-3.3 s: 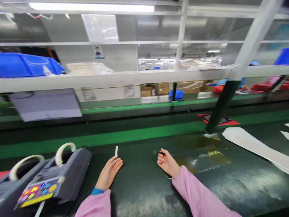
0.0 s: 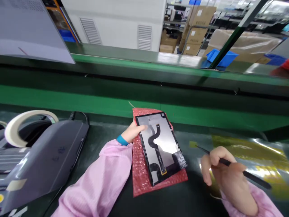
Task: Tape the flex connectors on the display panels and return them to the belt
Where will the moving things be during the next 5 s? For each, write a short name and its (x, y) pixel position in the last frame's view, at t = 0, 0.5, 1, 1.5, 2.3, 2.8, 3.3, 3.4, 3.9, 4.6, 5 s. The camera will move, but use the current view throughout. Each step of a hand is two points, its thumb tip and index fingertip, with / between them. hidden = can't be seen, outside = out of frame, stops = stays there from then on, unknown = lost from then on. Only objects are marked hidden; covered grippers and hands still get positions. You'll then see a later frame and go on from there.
black tweezers: (233, 166) (203, 175) (192, 182) (186, 183) (187, 185) (189, 188) (193, 157) (185, 151) (166, 144) (164, 142) (163, 129)
red bubble wrap sleeve: (158, 151) (161, 147) (160, 144) stops
white tape strip: (131, 105) (134, 106) (151, 149) (148, 148) (149, 148) (159, 169) (168, 151) (168, 157) (150, 150) (151, 147) (152, 144)
small yellow tape piece: (193, 145) (165, 163) (166, 174) (161, 173) stops
left hand: (149, 126)/(146, 115) (147, 130)/(138, 112) (147, 162)/(159, 149) (150, 162)/(153, 138) (150, 162)/(152, 137) (151, 172)/(165, 156) (150, 169)/(166, 156) (149, 170)/(167, 160) (139, 153)/(151, 157) (142, 154)/(155, 154) (140, 154)/(155, 154)
right hand: (238, 166)/(211, 168) (192, 168)/(192, 173) (184, 174)/(190, 186) (178, 179)/(181, 187) (177, 183)/(177, 185) (177, 184)/(180, 188) (178, 166)/(184, 160) (169, 161)/(180, 157) (152, 147)/(165, 146) (152, 145)/(162, 145) (150, 134)/(160, 130)

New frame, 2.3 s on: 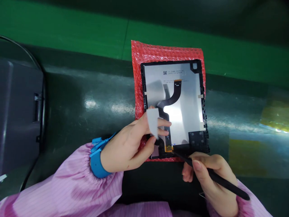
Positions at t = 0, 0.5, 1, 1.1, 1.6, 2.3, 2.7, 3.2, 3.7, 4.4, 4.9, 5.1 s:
black tweezers: (211, 174) (212, 175) (269, 157) (267, 151) (191, 117) (183, 108) (182, 84) (219, 72) (283, 48) outside outside outside
display panel with flex cable: (174, 108) (174, 108) (174, 108) (174, 108) (174, 108) (174, 108) (174, 108) (171, 116) (218, 38) outside stops
red bubble wrap sleeve: (170, 102) (170, 102) (170, 102) (170, 102) (170, 102) (170, 102) (170, 102) (166, 112) (209, 41) outside stops
white tape strip: (153, 122) (181, 182) (206, 140) (211, 160) (156, 126) (157, 117) (157, 111) outside stops
small yellow tape piece: (169, 148) (173, 92) (179, 8) stops
left hand: (153, 139)/(168, 105) (155, 150)/(186, 138) (153, 149)/(193, 143) (152, 151)/(193, 150) (135, 125)/(156, 132) (140, 124)/(160, 124) (137, 124)/(160, 123) (136, 123)/(160, 123) (134, 124)/(156, 115) (204, 165)/(224, 164) (217, 170)/(234, 162) (215, 163)/(236, 160)
right hand: (192, 165)/(195, 171) (190, 163)/(196, 171) (215, 161)/(233, 154) (202, 159)/(235, 155) (160, 119)/(184, 117) (158, 112)/(178, 113) (154, 93)/(177, 85) (197, 74)/(216, 73) (258, 31)/(281, 46) outside/(287, 157) outside (284, 179)/(284, 181)

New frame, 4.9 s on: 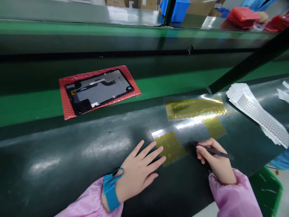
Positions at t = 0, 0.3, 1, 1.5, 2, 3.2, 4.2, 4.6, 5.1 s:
black tweezers: (211, 150) (216, 162) (213, 158) (214, 160) (214, 159) (212, 161) (190, 163) (173, 163) (157, 163)
small yellow tape piece: hidden (185, 150) (185, 150) (185, 150) (185, 150) (185, 150) (165, 158) (152, 163) (138, 168)
left hand: (158, 173)/(166, 159) (155, 168)/(167, 157) (157, 170)/(167, 158) (159, 172)/(166, 158) (159, 172)/(167, 158) (159, 173)/(166, 159) (151, 179)/(161, 167) outside unknown
right hand: (196, 146)/(200, 147) (197, 155)/(201, 156) (194, 154)/(198, 157) (195, 155)/(196, 156) (194, 154)/(196, 156) (196, 154)/(198, 158) (176, 158)/(181, 163) unknown

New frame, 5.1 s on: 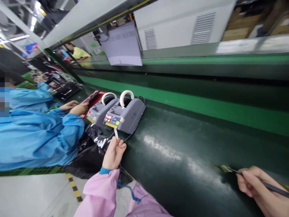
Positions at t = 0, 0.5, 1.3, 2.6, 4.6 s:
black tweezers: (260, 181) (275, 174) (264, 164) (266, 163) hidden
white tape strip: (116, 134) (196, 141) (215, 116) (216, 118) (196, 124)
small yellow tape piece: (225, 169) (234, 156) (227, 152) (235, 151) hidden
left hand: (119, 134)/(118, 140) (184, 137)/(182, 138) (200, 122)/(203, 122) (200, 123)/(203, 121) (192, 123)/(193, 125)
right hand: (240, 170)/(242, 182) (260, 160)/(253, 170) (267, 157)/(263, 165) (266, 154)/(251, 155) unknown

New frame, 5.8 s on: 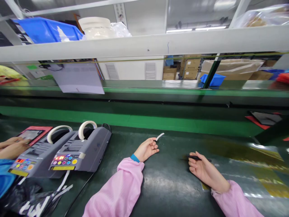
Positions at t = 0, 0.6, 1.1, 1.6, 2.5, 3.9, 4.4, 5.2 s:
black tweezers: (197, 158) (195, 157) (204, 154) hidden hidden hidden hidden (192, 165)
display panel with flex cable: (266, 118) (266, 118) (266, 118) (252, 114) (221, 116) (176, 151) (173, 151) (169, 150)
red bubble wrap sleeve: (262, 122) (262, 122) (262, 122) (251, 120) (221, 118) (170, 156) (171, 154) (169, 150)
white tape strip: (160, 136) (159, 135) (160, 134) (161, 134) (155, 115) (130, 124) (145, 127) (159, 162)
small yellow tape piece: (186, 157) (181, 156) (185, 147) hidden hidden hidden hidden (172, 161)
left hand: (153, 138)/(155, 139) (154, 140)/(155, 138) (155, 140)/(155, 138) (155, 137)/(156, 136) (167, 127)/(154, 121) (140, 143)/(132, 130) (150, 148)/(144, 132) (159, 166)/(160, 148)
right hand: (195, 152)/(191, 155) (194, 153)/(191, 154) (202, 148)/(196, 151) (225, 123)/(225, 122) (199, 116)/(195, 111) (188, 147)/(197, 149) (183, 144)/(190, 146) (190, 159)/(187, 162)

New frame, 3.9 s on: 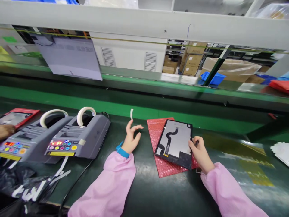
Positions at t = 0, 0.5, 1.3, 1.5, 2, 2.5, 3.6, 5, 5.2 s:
black tweezers: hidden hidden (190, 156) (188, 160) (192, 161) (190, 164) (186, 169) (192, 162) (192, 150)
display panel with flex cable: (175, 143) (172, 142) (167, 141) stops
red bubble wrap sleeve: (169, 147) (170, 145) (167, 142) stops
white tape strip: (131, 114) (146, 118) (160, 152) (162, 147) (167, 136) (170, 136) (170, 136) (173, 140) (165, 134)
small yellow tape piece: hidden hidden (172, 151) (170, 153) (171, 153) (169, 151) (166, 153) stops
left hand: (140, 133)/(132, 120) (150, 138)/(145, 123) (159, 155)/(163, 139) (159, 156)/(164, 138) (160, 154)/(164, 135) (160, 154)/(164, 136) (161, 154)/(165, 136) (162, 158)/(168, 140) (162, 155)/(163, 136)
right hand: (187, 140)/(195, 141) (183, 136)/(189, 138) (189, 151)/(186, 153) (185, 157)/(186, 159) (191, 157)/(194, 164) (184, 165)/(184, 163) (180, 167)/(181, 169) (189, 161)/(189, 161) (187, 153)/(186, 152)

